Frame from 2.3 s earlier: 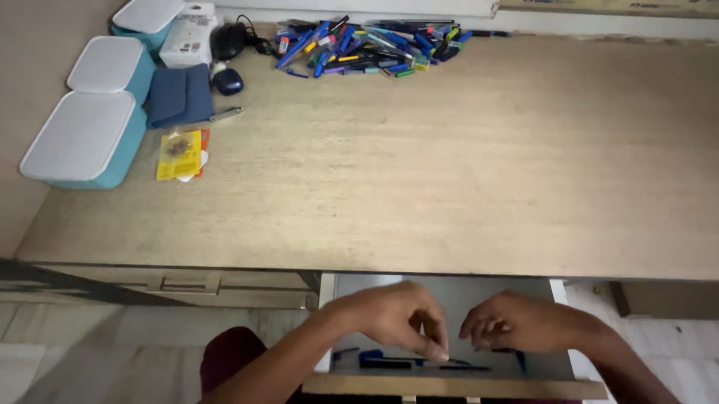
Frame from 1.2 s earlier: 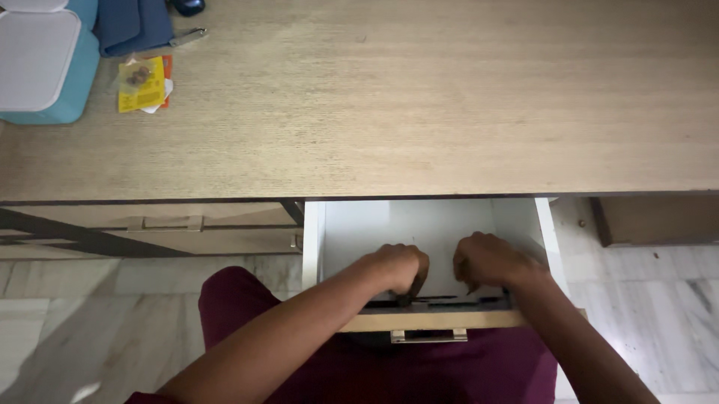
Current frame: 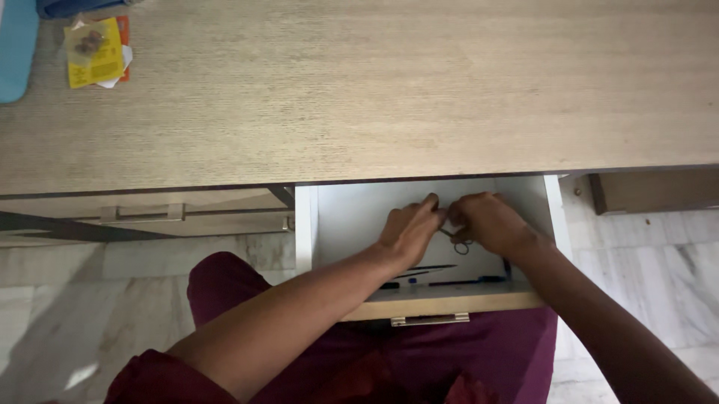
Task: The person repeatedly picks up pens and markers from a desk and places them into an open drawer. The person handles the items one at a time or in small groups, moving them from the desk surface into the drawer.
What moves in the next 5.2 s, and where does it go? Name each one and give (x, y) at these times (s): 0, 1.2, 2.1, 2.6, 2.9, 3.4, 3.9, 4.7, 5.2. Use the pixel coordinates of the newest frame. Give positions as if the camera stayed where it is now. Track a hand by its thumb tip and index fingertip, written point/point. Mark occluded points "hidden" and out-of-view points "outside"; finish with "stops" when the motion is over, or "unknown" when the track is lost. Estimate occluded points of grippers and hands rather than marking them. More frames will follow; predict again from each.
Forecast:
small scissors: (457, 239) (384, 140) outside outside stops
left hand: (429, 224)/(436, 217) (389, 140)/(383, 152) outside outside outside (386, 170)/(383, 166) (408, 221)/(412, 217) (401, 272)/(404, 269) (404, 280)/(415, 280)
right hand: (454, 235)/(456, 220) (397, 154)/(390, 136) outside outside outside (426, 167)/(398, 155) (449, 217)/(432, 200) (448, 271)/(460, 270) (451, 277)/(445, 276)

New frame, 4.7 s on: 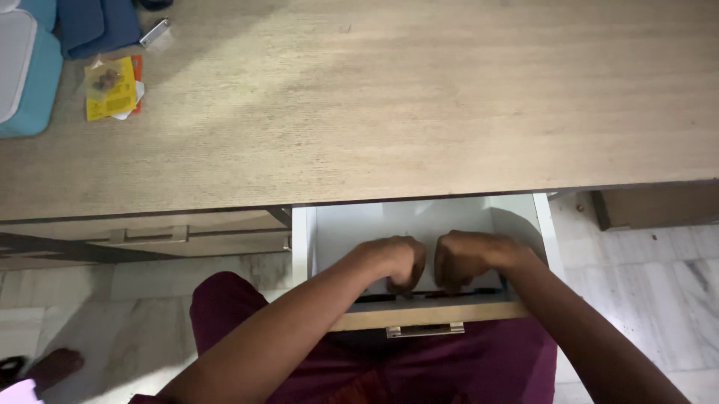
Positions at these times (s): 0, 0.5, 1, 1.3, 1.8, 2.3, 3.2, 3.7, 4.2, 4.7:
thin dark pen refill: hidden hidden hidden hidden (428, 261) (433, 229) outside outside outside hidden
thin pen refill: hidden hidden hidden hidden (421, 269) (425, 238) outside outside hidden hidden
left hand: (402, 288)/(405, 285) (406, 296)/(417, 296) (403, 294)/(420, 295) (405, 291)/(420, 295) (401, 261)/(417, 259) (409, 227)/(401, 230) outside outside (336, 23)/(326, 34) (416, 288)/(405, 287)
right hand: (449, 287)/(460, 286) (452, 292)/(446, 292) (451, 296)/(445, 292) (452, 297)/(445, 292) (443, 252)/(443, 252) (453, 240)/(457, 233) outside outside (407, 75)/(398, 72) (460, 259)/(446, 250)

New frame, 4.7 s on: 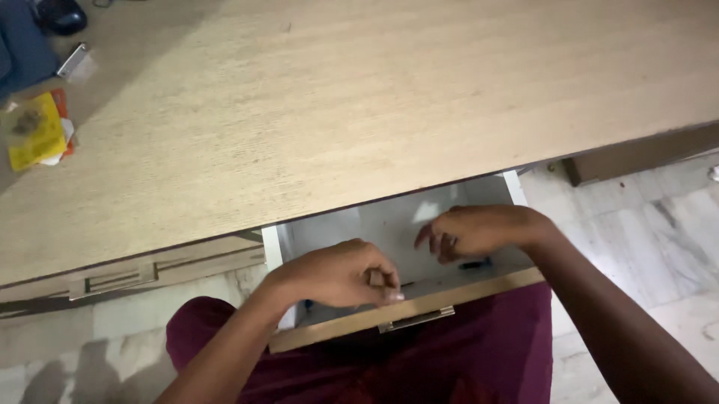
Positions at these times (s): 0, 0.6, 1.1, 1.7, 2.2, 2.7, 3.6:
black pen: (355, 306) (355, 306) (353, 306) (350, 306) (362, 288) (377, 252) (356, 269)
pen with blue cap: (473, 265) (473, 265) (473, 265) (451, 276) (417, 276) (394, 222) (375, 257)
left hand: (397, 303)/(388, 301) (399, 287)/(398, 279) (366, 288)/(373, 285) (361, 295)/(362, 297) (380, 285)/(375, 283) (383, 225)/(385, 213) (370, 256)/(367, 247)
right hand: (439, 259)/(423, 250) (418, 271)/(426, 266) (459, 246)/(460, 249) (455, 268)/(457, 267) (432, 274)/(428, 270) (403, 229)/(403, 221) (382, 308)/(373, 309)

